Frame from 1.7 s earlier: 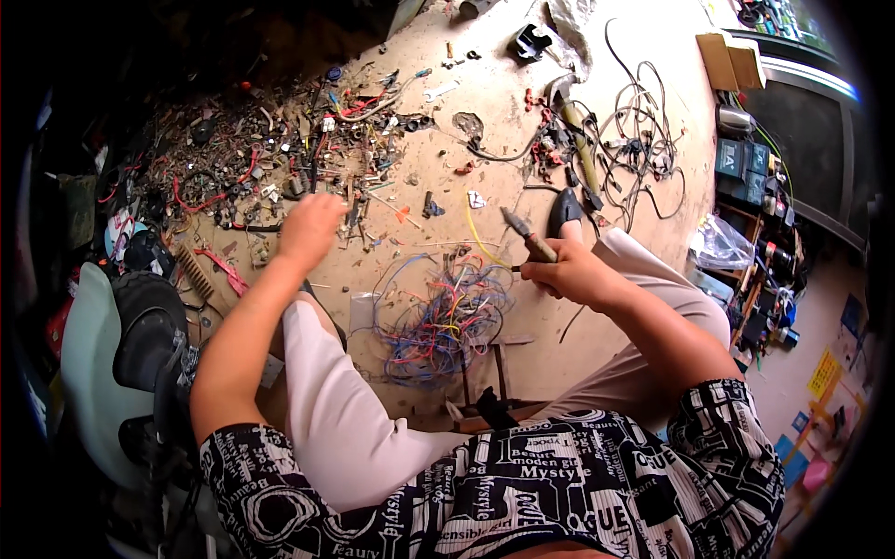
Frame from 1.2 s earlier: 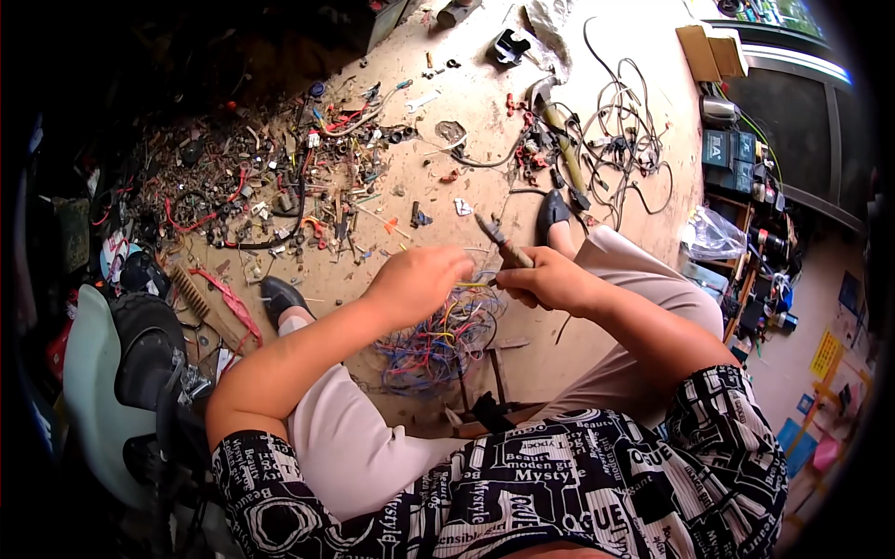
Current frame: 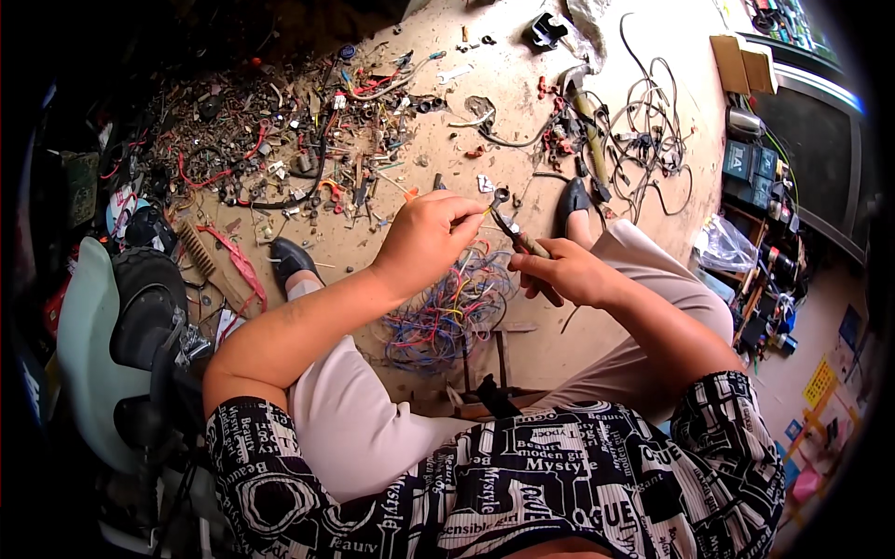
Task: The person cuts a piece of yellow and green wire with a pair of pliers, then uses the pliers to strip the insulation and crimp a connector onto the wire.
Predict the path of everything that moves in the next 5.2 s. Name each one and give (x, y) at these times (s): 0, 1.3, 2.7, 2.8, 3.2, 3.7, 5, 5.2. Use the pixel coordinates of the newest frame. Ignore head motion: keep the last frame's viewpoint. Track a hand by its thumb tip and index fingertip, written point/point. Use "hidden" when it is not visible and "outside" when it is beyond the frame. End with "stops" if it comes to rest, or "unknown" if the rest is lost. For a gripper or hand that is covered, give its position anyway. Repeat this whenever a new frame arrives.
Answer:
pliers: (519, 238) (543, 230) (556, 214) (557, 210) (571, 195) (556, 206) (544, 215) (539, 218)
short yellow-green wire: (482, 211) (511, 209) (527, 191) (526, 190) hidden hidden hidden hidden
black sheathed cable: (317, 179) (317, 179) (317, 179) (317, 179) (317, 179) (312, 182) (310, 159) (312, 147)
left hand: (477, 219)/(480, 208) (511, 218)/(510, 225) (522, 190)/(521, 202) (522, 191)/(523, 204) (502, 298)/(501, 285) (347, 159)/(346, 153) (332, 144)/(308, 143) (327, 141)/(321, 143)
right hand: (515, 260)/(523, 274) (534, 247)/(546, 254) (544, 230)/(558, 248) (546, 219)/(556, 245) (561, 202)/(555, 226) (543, 221)/(545, 236) (536, 236)/(538, 241) (529, 238)/(534, 246)

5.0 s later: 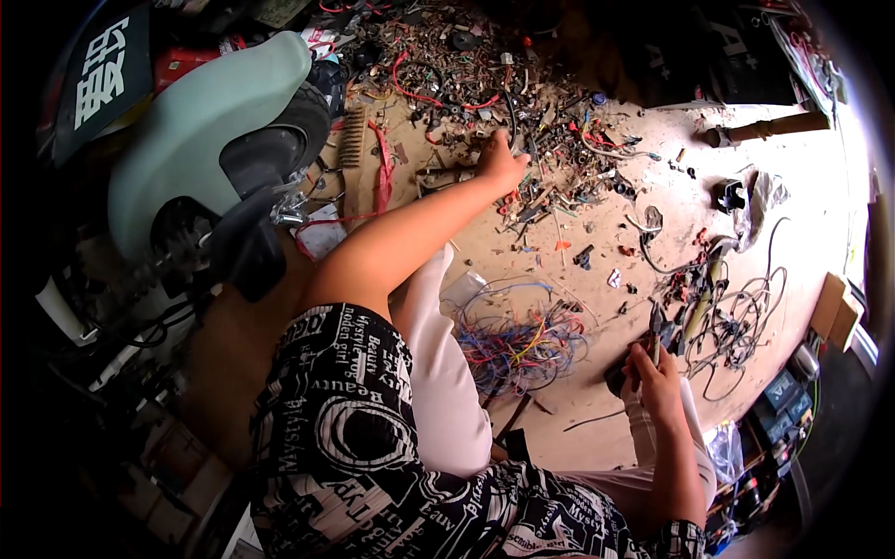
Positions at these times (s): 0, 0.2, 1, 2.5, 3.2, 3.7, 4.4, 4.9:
pliers: (653, 335) (650, 336) (715, 313) (641, 321) (625, 330) (629, 330) stops
black sheathed cable: (506, 151) (519, 145) (645, 316) (573, 299) stops
left hand: (529, 154)/(508, 136) (531, 150)/(522, 146) (631, 329)/(634, 318) (631, 284)/(625, 286) (615, 298)/(609, 296) (621, 297)/(614, 294) (626, 300)/(620, 296) (625, 302)/(620, 298)
right hand: (638, 348)/(633, 352) (634, 345)/(632, 353) (686, 308)/(672, 324) (628, 337)/(630, 354) (621, 342)/(629, 352) (620, 345)/(629, 355) (622, 347)/(632, 359) (623, 344)/(632, 363)

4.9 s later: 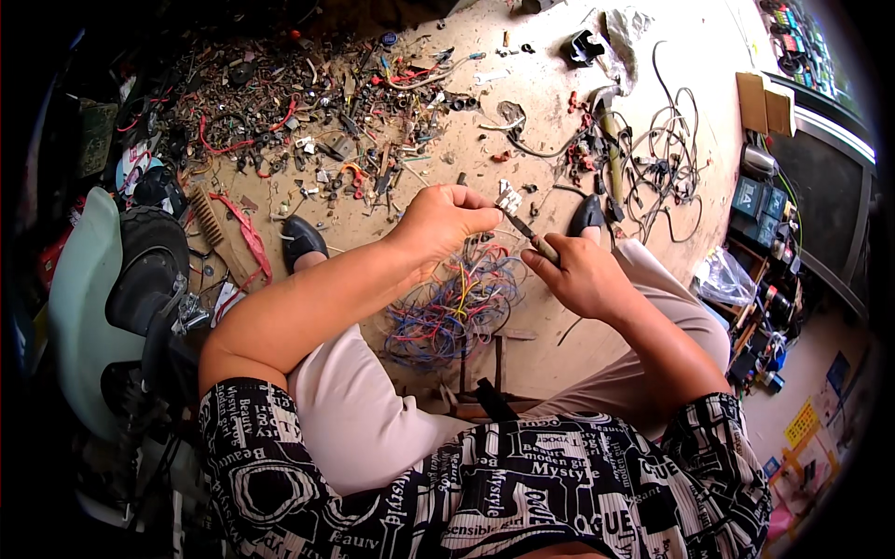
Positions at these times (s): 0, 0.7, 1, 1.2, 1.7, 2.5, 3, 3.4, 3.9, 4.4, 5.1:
black sheathed cable: (447, 238) (446, 241) (448, 239) (446, 240) (447, 241) (401, 230) (402, 230) (396, 238) stops

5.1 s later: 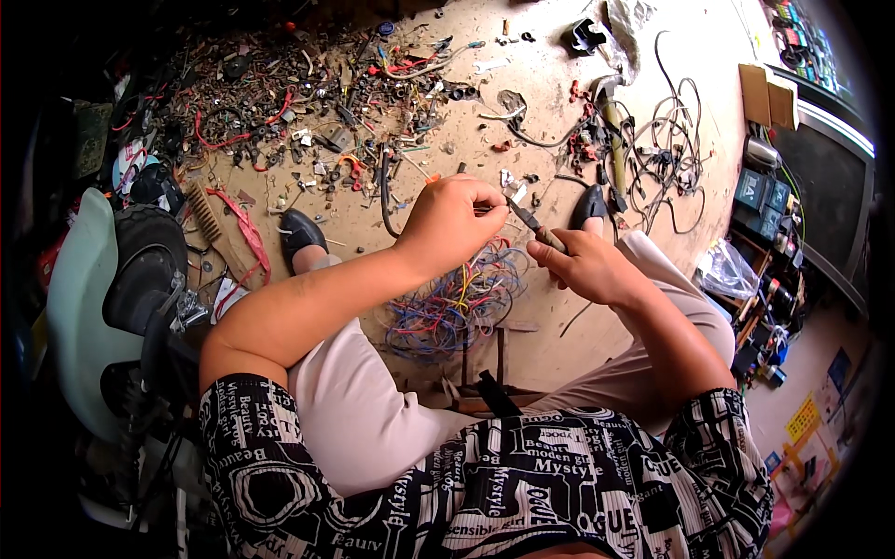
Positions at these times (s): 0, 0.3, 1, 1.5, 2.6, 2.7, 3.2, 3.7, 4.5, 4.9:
pliers: (540, 231) (538, 231) (550, 205) (584, 179) (512, 266) (522, 274) (530, 314) (563, 207) (535, 218) (534, 219)
black sheathed cable: (389, 226) (389, 227) (479, 235) (466, 273) (388, 177) (329, 150) (323, 65) hidden hidden hidden
thin red and dark inner wires: hidden hidden hidden hidden (475, 249) (438, 227) (482, 311) (524, 232) (495, 180) (489, 191)
left hand: (500, 208)/(497, 209) (502, 210)/(497, 204) (472, 135)/(494, 136) (401, 100)/(406, 101) (298, 92)/(317, 95) (233, 104)/(249, 103) (284, 44)/(298, 38) (512, 222)/(519, 232) (497, 187)/(499, 186) (502, 193)/(501, 189)
right hand: (533, 244)/(554, 266) (531, 244)/(559, 266) (529, 225)/(511, 221) (569, 190)/(546, 189) (515, 286)/(521, 284) (528, 294)/(535, 288) (556, 323)/(563, 313) (548, 240)/(550, 242) (527, 236)/(525, 248) (526, 237)/(529, 251)

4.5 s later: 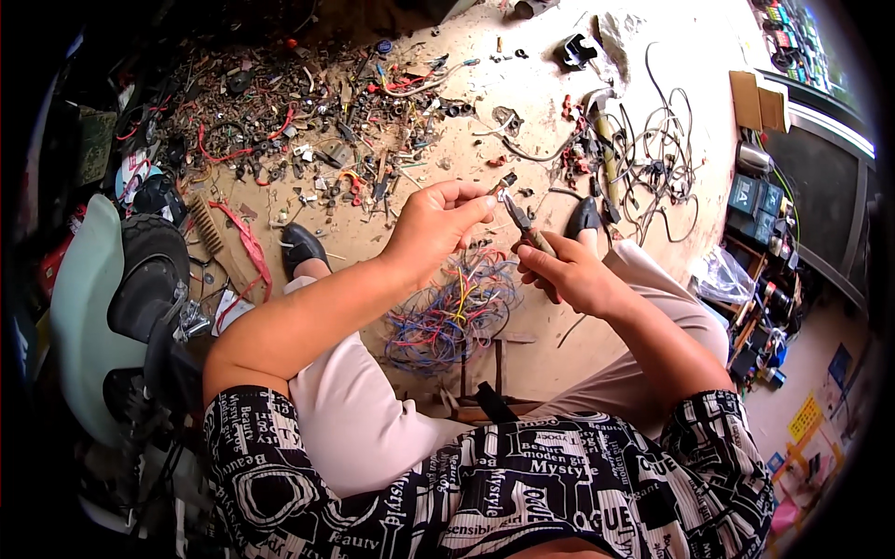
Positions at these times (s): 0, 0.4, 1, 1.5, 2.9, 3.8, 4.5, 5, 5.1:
thin red and dark inner wires: (489, 194) (484, 205) (482, 205) (492, 217) (493, 219) (500, 209) stops
left hand: (492, 201)/(493, 200) (496, 207)/(495, 203) (495, 206)/(493, 201) (494, 221)/(496, 216) (495, 219)/(498, 216) (509, 211)/(508, 209) (505, 211)/(506, 214) stops
right hand: (521, 248)/(519, 260) (520, 248)/(523, 262) (521, 251)/(537, 268) (522, 252)/(545, 267) (520, 259)/(541, 269) (523, 252)/(537, 267) (527, 255)/(541, 263) (528, 256)/(543, 267) (530, 248)/(547, 267)

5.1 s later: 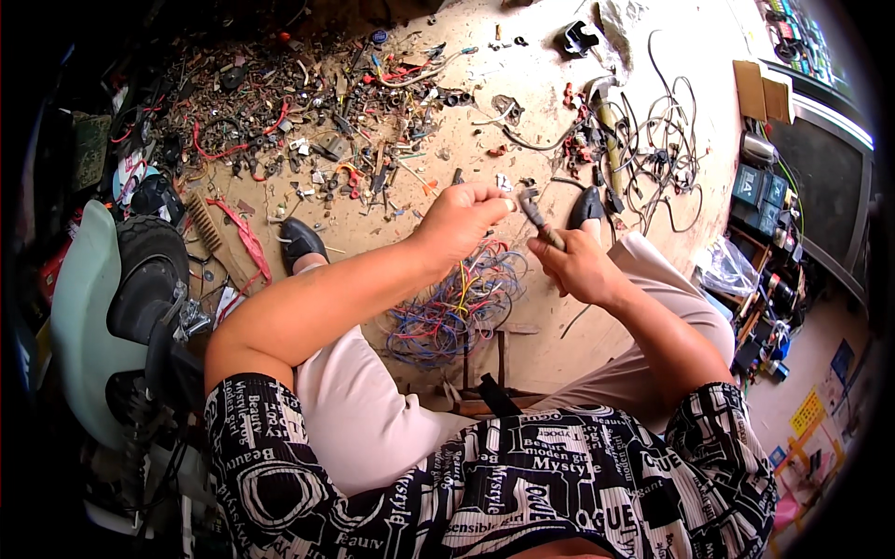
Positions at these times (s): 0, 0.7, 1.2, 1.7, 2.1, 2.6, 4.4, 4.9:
pliers: (543, 226) (592, 192) (567, 209) (642, 163) (604, 179) (590, 182) stops
grey cable with blue ring terminal: (425, 74) (425, 74) (410, 96) (532, 169) (520, 226) (494, 259) (491, 270) (489, 265)
left hand: (511, 206)/(511, 211) (433, 147)/(433, 136) (384, 111)/(386, 106) (474, 190)/(472, 183) (517, 229)/(519, 209) (517, 221)/(520, 235) (516, 241)/(518, 257) (511, 245)/(511, 256)
right hand: (532, 241)/(550, 260) (583, 192)/(560, 207) (560, 203)/(545, 219) (620, 156)/(606, 169) (571, 187)/(563, 194) (555, 190)/(556, 209) (554, 189)/(553, 209) (552, 192)/(547, 205)

